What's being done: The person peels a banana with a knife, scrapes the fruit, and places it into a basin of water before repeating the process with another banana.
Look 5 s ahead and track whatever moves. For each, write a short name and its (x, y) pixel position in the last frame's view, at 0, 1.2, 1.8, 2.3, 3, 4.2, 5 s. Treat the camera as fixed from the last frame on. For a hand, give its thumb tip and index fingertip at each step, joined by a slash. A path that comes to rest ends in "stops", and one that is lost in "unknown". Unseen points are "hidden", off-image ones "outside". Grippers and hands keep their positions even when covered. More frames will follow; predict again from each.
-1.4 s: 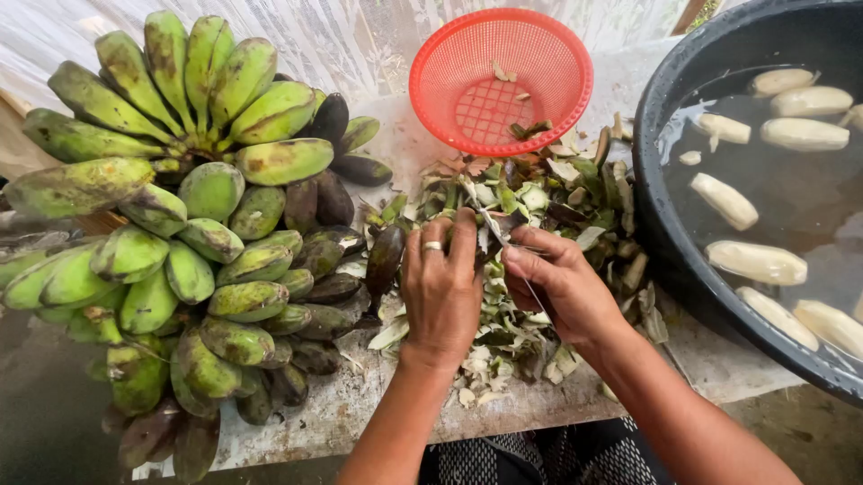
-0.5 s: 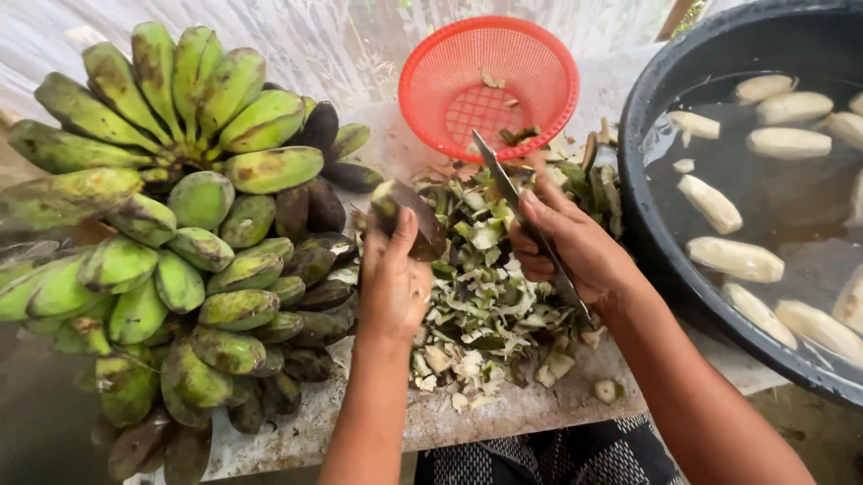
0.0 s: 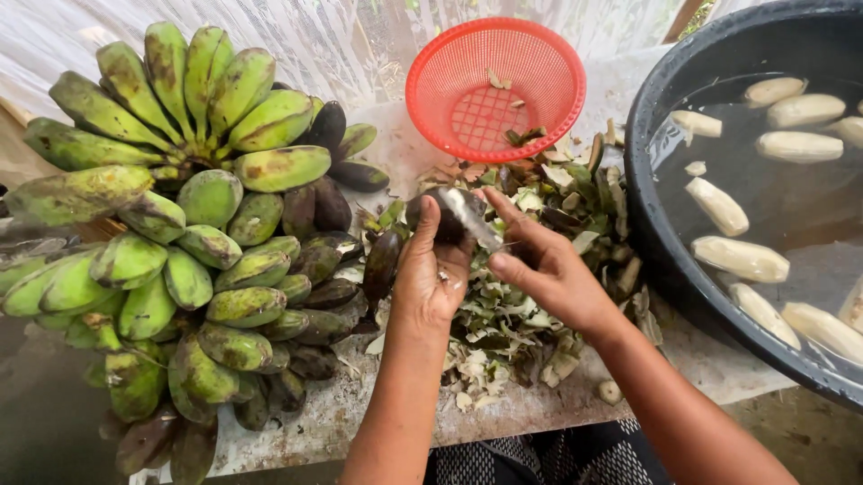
kitchen knife: (496, 248) (506, 242) (486, 253) (483, 255) (482, 262) (552, 235) (486, 273)
short dark-skinned banana: (446, 216) (455, 216) (444, 213) (441, 216) (437, 219) (423, 226) (432, 225)
left hand: (425, 201)/(440, 194) (430, 198)/(452, 185) (414, 206)/(424, 180) (410, 207)/(416, 178) (420, 212)/(416, 182) (382, 218)/(405, 186) (396, 214)/(413, 191)
right hand: (490, 263)/(490, 189) (515, 263)/(499, 205) (478, 273)/(473, 215) (474, 266)/(470, 204) (476, 258)/(460, 215) (541, 200)/(537, 216) (468, 289)/(459, 227)

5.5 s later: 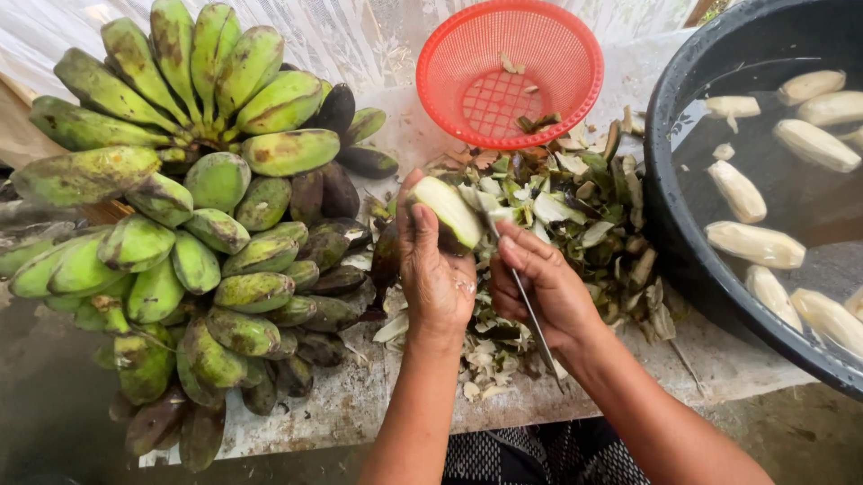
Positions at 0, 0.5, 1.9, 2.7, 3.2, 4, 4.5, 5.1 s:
kitchen knife: (514, 272) (572, 242) (521, 285) (512, 235) (531, 269) (552, 254) (519, 241) (517, 273)
short dark-skinned banana: (444, 214) (450, 226) (460, 221) (460, 222) (479, 226) (469, 218) (450, 216) (464, 225)
left hand: (414, 211)/(418, 177) (423, 208)/(445, 191) (441, 218)/(435, 189) (463, 230)/(445, 188) (501, 244)/(476, 201) (461, 223)/(457, 196) (440, 222)/(426, 184) (479, 239)/(449, 199)
right hand: (508, 242)/(490, 226) (568, 204)/(538, 185) (515, 255)/(497, 223) (508, 248)/(520, 179) (517, 235)/(496, 213) (548, 210)/(511, 204) (513, 253)/(546, 170) (506, 243)/(488, 219)

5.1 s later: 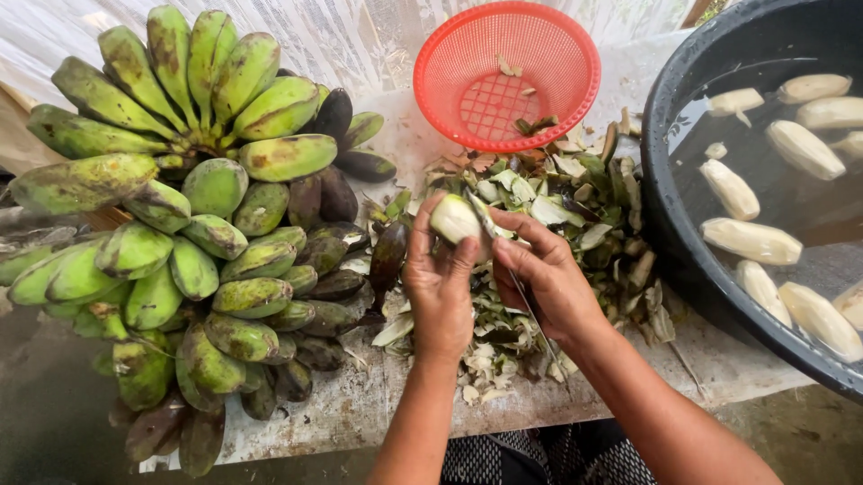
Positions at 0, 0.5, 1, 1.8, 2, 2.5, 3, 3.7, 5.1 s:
kitchen knife: (512, 272) (570, 251) (497, 266) (507, 251) (536, 257) (590, 226) (504, 253) (502, 257) (527, 237)
short dark-skinned banana: (458, 225) (435, 227) (449, 219) (457, 232) (464, 244) (463, 259) (447, 226) (461, 229) (430, 223)
left hand: (474, 239)/(444, 198) (410, 221)/(424, 195) (420, 213)/(438, 195) (441, 223)/(450, 199) (447, 234)/(463, 206) (450, 249)/(468, 215) (432, 225)/(435, 189) (472, 245)/(449, 189) (412, 218)/(419, 195)
right hand: (501, 243)/(484, 219) (554, 203)/(545, 182) (486, 282)/(479, 212) (504, 269)/(498, 221) (524, 237)/(514, 207) (587, 172)/(568, 174) (493, 268)/(493, 192) (495, 257)/(485, 222) (521, 232)/(517, 186)

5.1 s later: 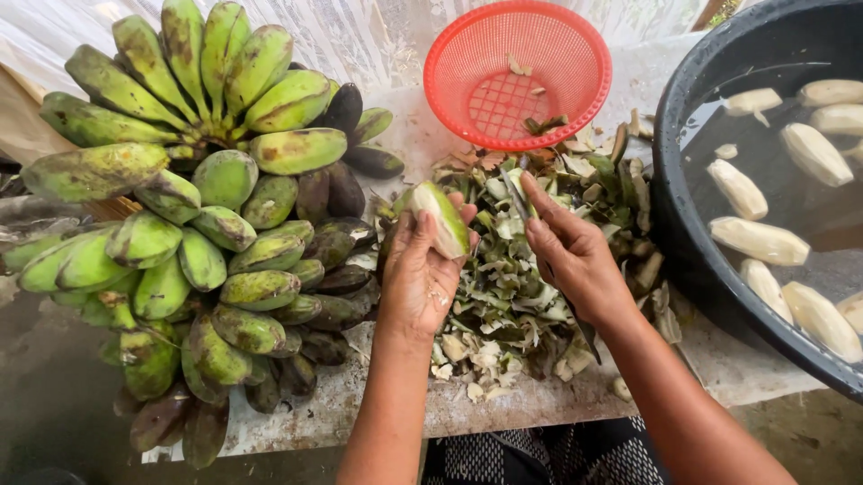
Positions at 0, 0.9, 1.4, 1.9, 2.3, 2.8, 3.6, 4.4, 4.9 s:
kitchen knife: (537, 236) (502, 263) (530, 274) (560, 218) (503, 273) (505, 256) (519, 270) (492, 279) (496, 272)
short dark-skinned banana: (440, 220) (455, 220) (468, 232) (433, 225) (448, 225) (460, 229) (468, 231) (442, 221) (441, 227)
left hand: (422, 214)/(429, 192) (438, 220)/(435, 187) (460, 234)/(445, 192) (417, 224)/(421, 194) (430, 223)/(433, 185) (447, 233)/(437, 186) (483, 245)/(443, 201) (417, 222)/(420, 185) (425, 230)/(418, 188)
right hand: (531, 230)/(528, 184) (488, 277)/(492, 217) (528, 239)/(502, 213) (544, 210)/(548, 181) (481, 293)/(474, 219) (497, 264)/(484, 225) (516, 231)/(505, 229) (475, 293)/(476, 211) (477, 288)/(472, 230)

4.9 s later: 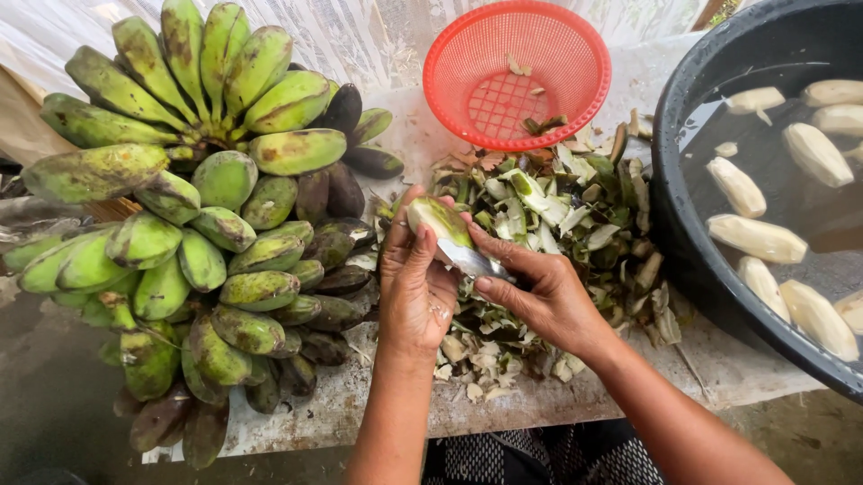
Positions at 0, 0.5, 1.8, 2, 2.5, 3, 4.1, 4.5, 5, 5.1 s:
kitchen knife: (496, 273) (502, 277) (499, 267) (500, 260) (507, 277) (576, 238) (515, 286) (529, 278) (528, 281) (546, 277)
short dark-skinned banana: (441, 228) (449, 230) (438, 227) (443, 227) (452, 235) (453, 257) (458, 243) (460, 245) (468, 234) (438, 224)
left hand: (425, 231)/(418, 189) (450, 241)/(422, 201) (413, 225)/(424, 197) (419, 225)/(424, 191) (425, 227)/(443, 197) (442, 264)/(449, 205) (478, 258)/(457, 214) (479, 269)/(458, 221) (453, 245)/(454, 213) (423, 228)/(429, 202)
right hand: (478, 289)/(472, 231) (494, 242)/(489, 228) (482, 287)/(472, 225) (490, 275)/(479, 228) (505, 273)/(488, 241) (565, 193)/(549, 162) (498, 256)/(476, 224) (519, 243)/(496, 233) (523, 245)/(504, 228) (542, 253)/(520, 227)

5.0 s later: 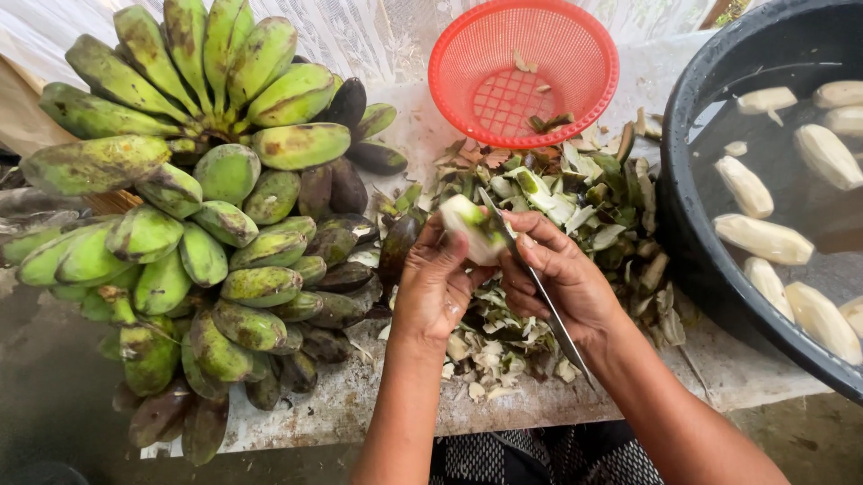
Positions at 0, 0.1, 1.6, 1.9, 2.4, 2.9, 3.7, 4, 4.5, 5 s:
kitchen knife: (533, 279) (551, 275) (560, 253) (556, 215) (502, 270) (507, 279) (577, 243) (545, 243) (505, 271) (518, 281)
short dark-skinned banana: (472, 230) (442, 219) (448, 229) (439, 223) (453, 229) (451, 231) (402, 227) (416, 215) (443, 224) (452, 232)
left hand: (457, 241)/(458, 209) (427, 224)/(433, 198) (425, 237)/(425, 197) (421, 222)/(427, 189) (444, 236)/(436, 193) (472, 246)/(440, 205) (383, 240)/(387, 195) (396, 222)/(402, 189) (432, 236)/(417, 190) (438, 245)/(427, 196)
right hand: (529, 241)/(509, 224) (548, 250)/(525, 224) (537, 207)/(510, 192) (538, 207)/(547, 158) (478, 279)/(467, 208) (489, 261)/(472, 225) (565, 203)/(525, 177) (529, 232)/(546, 150) (488, 291)/(477, 227) (508, 257)/(491, 235)

